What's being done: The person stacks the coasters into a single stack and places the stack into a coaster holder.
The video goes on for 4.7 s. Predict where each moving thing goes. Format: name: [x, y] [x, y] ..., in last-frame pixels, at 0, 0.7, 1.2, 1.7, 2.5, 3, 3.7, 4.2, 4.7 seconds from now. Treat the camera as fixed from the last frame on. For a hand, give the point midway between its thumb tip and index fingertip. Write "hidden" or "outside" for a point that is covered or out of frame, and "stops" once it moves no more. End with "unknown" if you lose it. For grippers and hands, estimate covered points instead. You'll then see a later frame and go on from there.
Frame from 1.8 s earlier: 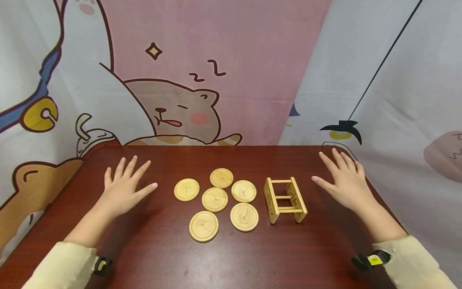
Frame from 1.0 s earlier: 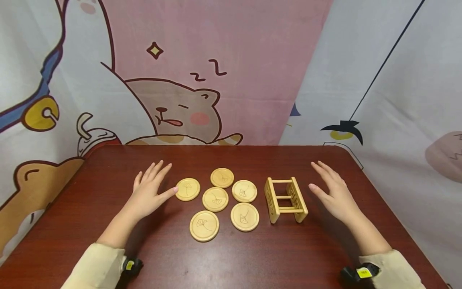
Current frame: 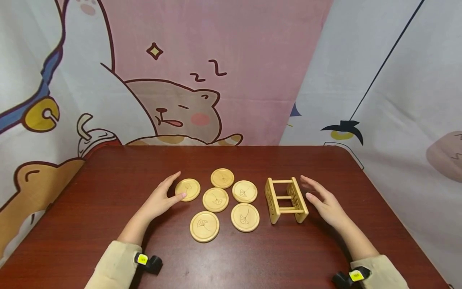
round wooden coaster: [188, 189] [188, 189] [188, 189] [188, 189] [187, 190] [187, 188] [193, 191] [199, 201] [200, 215]
left hand: [188, 184] [191, 189] [194, 191] [194, 191] [194, 192] [194, 190] [200, 193] [207, 204] [207, 217]

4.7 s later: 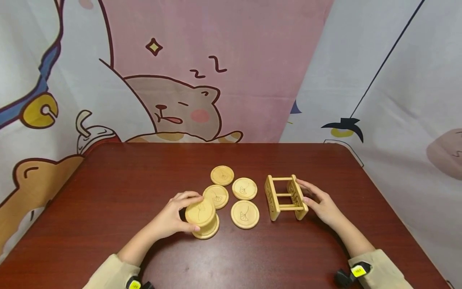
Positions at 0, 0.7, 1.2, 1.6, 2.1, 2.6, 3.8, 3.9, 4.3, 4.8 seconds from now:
round wooden coaster: [200, 212] [203, 221] stops
left hand: [207, 214] [209, 224] [210, 225] [211, 226] [211, 226] [211, 221] [246, 216] [248, 215] [253, 217] [254, 217]

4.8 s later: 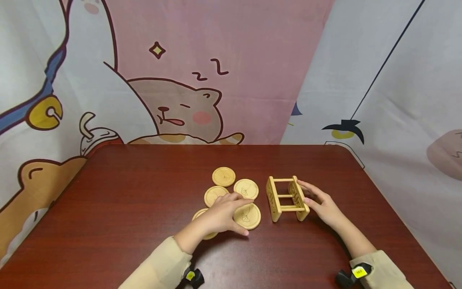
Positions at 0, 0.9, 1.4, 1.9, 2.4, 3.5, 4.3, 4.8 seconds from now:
round wooden coaster: [247, 216] [247, 215] [252, 223] [252, 224] [252, 225] [246, 218] [223, 215] [212, 218]
left hand: [256, 218] [253, 217] [255, 215] [259, 225] [259, 226] [252, 219] [230, 217] [218, 219]

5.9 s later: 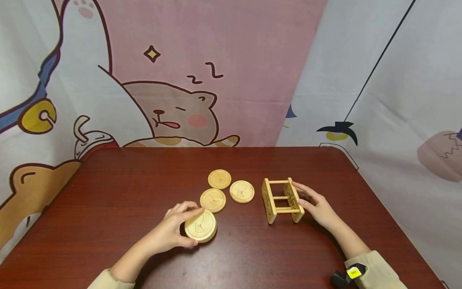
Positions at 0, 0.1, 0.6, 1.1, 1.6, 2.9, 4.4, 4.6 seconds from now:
left hand: [205, 227] [205, 227] [205, 227] [206, 226] [218, 213] [253, 190] stops

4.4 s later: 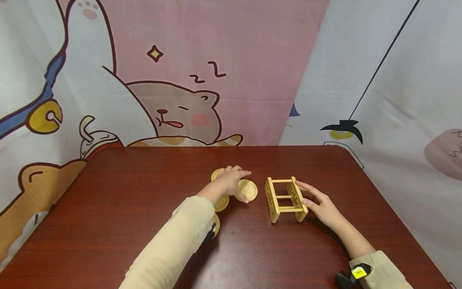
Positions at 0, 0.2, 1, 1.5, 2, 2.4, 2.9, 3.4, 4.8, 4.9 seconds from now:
round wooden coaster: [245, 190] [245, 190] [246, 191] [247, 191] [248, 188] [246, 183] [245, 178] [248, 182] [220, 203] [216, 206]
left hand: [255, 187] [256, 189] [256, 193] [257, 194] [258, 189] [257, 184] [255, 179] [258, 184] [231, 206] [228, 208]

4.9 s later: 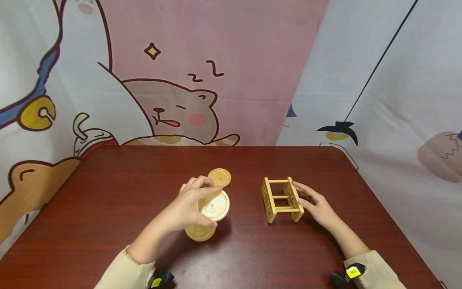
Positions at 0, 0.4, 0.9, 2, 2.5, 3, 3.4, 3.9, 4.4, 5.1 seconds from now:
round wooden coaster: [214, 206] [205, 212] [201, 218] stops
left hand: [225, 208] [216, 215] [211, 221] [210, 225] [211, 224] [211, 209] [212, 194] [210, 182] [214, 183] [214, 196]

